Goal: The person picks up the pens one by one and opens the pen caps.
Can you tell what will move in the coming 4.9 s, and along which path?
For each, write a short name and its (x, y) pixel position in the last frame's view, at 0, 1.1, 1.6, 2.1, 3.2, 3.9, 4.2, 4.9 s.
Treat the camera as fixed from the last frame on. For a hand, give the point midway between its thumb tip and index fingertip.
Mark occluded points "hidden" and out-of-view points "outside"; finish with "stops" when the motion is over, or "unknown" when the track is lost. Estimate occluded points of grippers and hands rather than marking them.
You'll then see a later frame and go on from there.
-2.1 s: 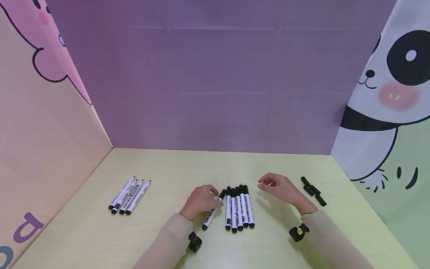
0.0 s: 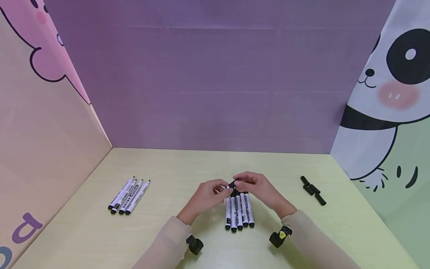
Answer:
white marker pen: (216, 197) (218, 189) (215, 189) (210, 187) (177, 186) (158, 188) (155, 187) (150, 189)
black pen cap: (232, 185) (235, 179) (238, 176) (241, 175) (257, 176) (271, 178) (280, 179) (296, 181)
left hand: (226, 189) (225, 186) (220, 184) (214, 182) (179, 177) (160, 179) (156, 181) (151, 185)
right hand: (228, 180) (229, 176) (233, 173) (236, 171) (251, 172) (264, 174) (273, 175) (289, 177)

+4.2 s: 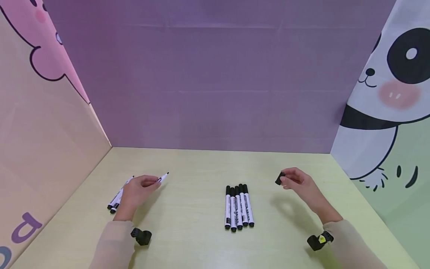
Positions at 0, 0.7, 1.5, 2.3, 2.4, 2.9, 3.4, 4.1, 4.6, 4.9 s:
white marker pen: (155, 187) (149, 189) (145, 193) (144, 195) stops
black pen cap: (280, 179) (295, 180) (315, 184) (325, 190) (325, 191) (325, 196) (326, 198) stops
left hand: (156, 180) (150, 184) (147, 187) (151, 181) (152, 181) (165, 180) (177, 183) (191, 186) (200, 189) (204, 190)
right hand: (273, 175) (289, 176) (307, 179) (316, 185) (316, 187) (316, 190) (315, 192) (314, 188) (303, 185) (295, 183)

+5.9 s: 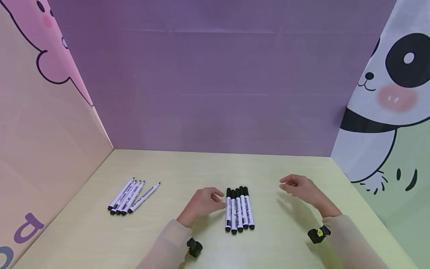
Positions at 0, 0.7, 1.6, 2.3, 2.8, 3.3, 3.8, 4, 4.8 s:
white marker pen: (228, 210) (226, 210) (218, 208) (217, 202) (219, 202) (221, 203) (218, 201) (218, 197) (217, 194)
left hand: (219, 199) (221, 201) (215, 200) (215, 196) (219, 194) (222, 196) (224, 193) stops
right hand: (272, 182) (268, 183) (266, 185) (257, 185) (241, 184) (231, 183) stops

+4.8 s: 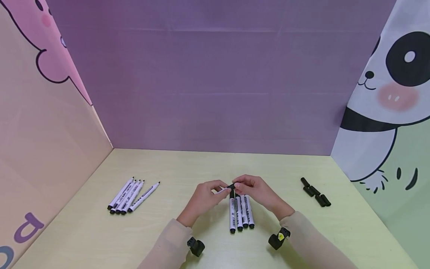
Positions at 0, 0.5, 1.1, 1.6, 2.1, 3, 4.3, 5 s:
white marker pen: (217, 194) (217, 193) (216, 191) (214, 191) (213, 190) (206, 190) (173, 190) (161, 192)
black pen cap: (232, 186) (232, 186) (232, 186) (235, 183) (237, 181) (241, 182) (257, 179) (270, 178)
left hand: (225, 189) (225, 189) (226, 188) (225, 187) (220, 184) (210, 185) (174, 183) (163, 185)
right hand: (227, 183) (227, 183) (229, 184) (231, 179) (232, 177) (236, 178) (249, 175) (263, 175)

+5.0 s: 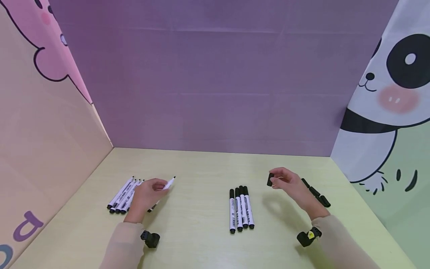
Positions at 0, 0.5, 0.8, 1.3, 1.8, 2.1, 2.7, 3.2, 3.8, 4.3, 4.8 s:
white marker pen: (162, 194) (156, 195) (155, 198) (152, 199) (152, 198) (151, 197) (149, 198) stops
black pen cap: (270, 179) (285, 181) (296, 182) (303, 183) (306, 187) (307, 189) (308, 195) stops
left hand: (164, 186) (158, 187) (155, 187) (153, 187) (154, 186) (157, 183) (165, 181) (175, 182) (188, 185) (198, 188) (212, 193)
right hand: (263, 175) (277, 176) (287, 176) (295, 177) (297, 183) (298, 186) (299, 190) (299, 189) (294, 187) (286, 183) (274, 182)

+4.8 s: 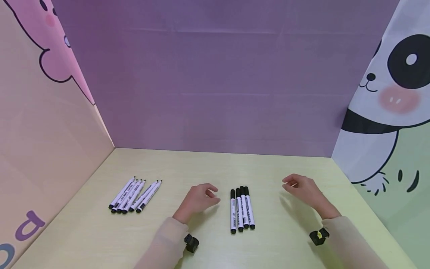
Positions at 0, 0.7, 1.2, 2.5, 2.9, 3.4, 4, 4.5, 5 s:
white marker pen with black cap: (233, 211) (233, 212) (227, 211) (225, 201) (225, 201) (225, 195) stops
left hand: (213, 193) (226, 200) (223, 201) (226, 195) (226, 195) (229, 192) (229, 188) stops
right hand: (275, 183) (261, 185) (255, 186) (239, 184) (236, 185) stops

